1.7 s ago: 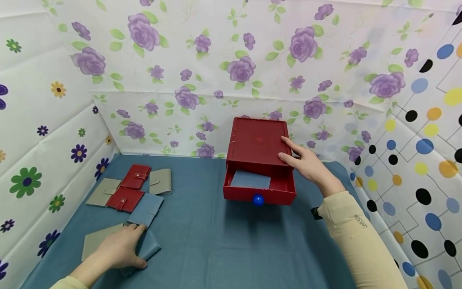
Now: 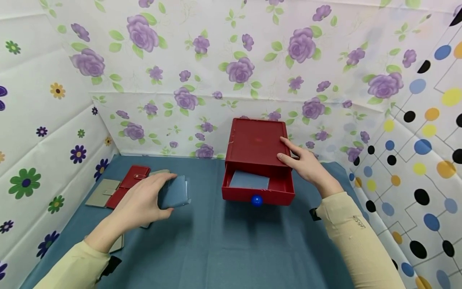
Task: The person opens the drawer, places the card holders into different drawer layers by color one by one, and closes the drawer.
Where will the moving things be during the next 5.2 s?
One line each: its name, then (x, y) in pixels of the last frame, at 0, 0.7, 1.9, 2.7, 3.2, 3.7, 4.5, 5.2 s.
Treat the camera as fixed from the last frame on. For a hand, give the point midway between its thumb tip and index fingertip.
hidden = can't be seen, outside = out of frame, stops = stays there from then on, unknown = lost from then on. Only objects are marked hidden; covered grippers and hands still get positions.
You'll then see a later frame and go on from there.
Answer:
blue card holder: (173, 193) (185, 182) (221, 171) (235, 168) (246, 167) (262, 165) (280, 175) (276, 181)
left hand: (175, 192) (188, 181) (222, 170) (235, 168) (245, 167) (260, 166) (278, 174) (275, 179)

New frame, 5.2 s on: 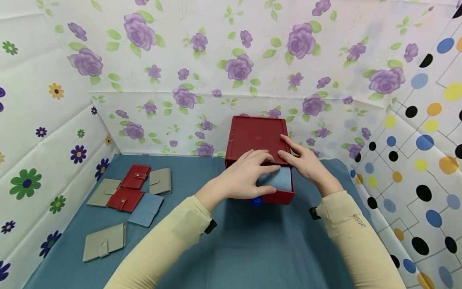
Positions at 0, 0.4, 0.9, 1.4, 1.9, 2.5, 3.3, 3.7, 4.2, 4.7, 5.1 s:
left hand: (275, 177) (274, 177) (268, 176) (256, 177) (251, 179) (241, 178) (204, 183) (181, 191) (161, 198) (153, 201) (151, 201)

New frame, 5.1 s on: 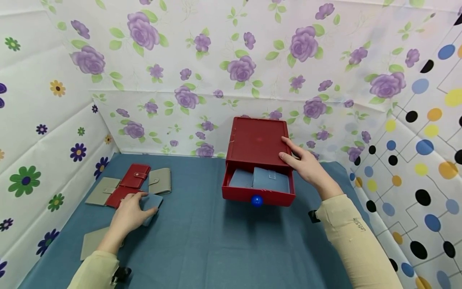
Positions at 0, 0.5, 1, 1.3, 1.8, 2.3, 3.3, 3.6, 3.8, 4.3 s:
left hand: (151, 200) (149, 201) (149, 201) (148, 202) (152, 204) (153, 208) stops

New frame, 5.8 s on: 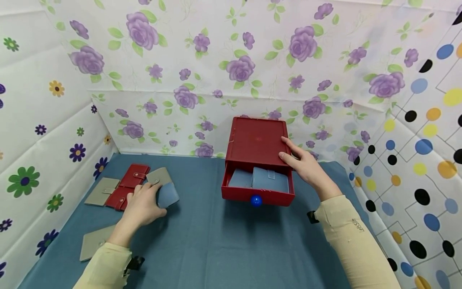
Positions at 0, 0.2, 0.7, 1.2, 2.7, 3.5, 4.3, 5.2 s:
blue card holder: (165, 197) (167, 194) (172, 190) (179, 181) (202, 171) (221, 168) (243, 168) (247, 173)
left hand: (163, 196) (165, 195) (171, 188) (177, 179) (201, 170) (219, 167) (241, 167) (246, 172)

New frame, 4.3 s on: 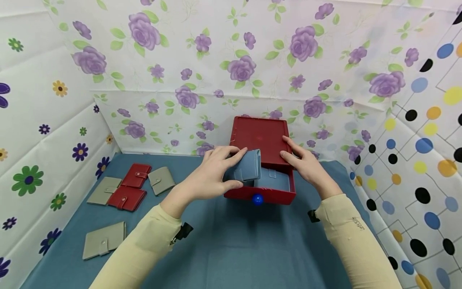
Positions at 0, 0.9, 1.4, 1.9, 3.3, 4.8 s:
left hand: (242, 166) (247, 171) (245, 177) (242, 175) (236, 210) (258, 200)

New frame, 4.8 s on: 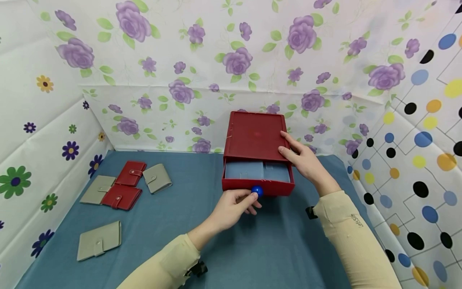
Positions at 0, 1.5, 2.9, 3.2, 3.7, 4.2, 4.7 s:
red drawer with blue knob: (258, 179) (257, 170) stops
left hand: (256, 197) (255, 180) (255, 174) (255, 173) (252, 175) (246, 183) (249, 185)

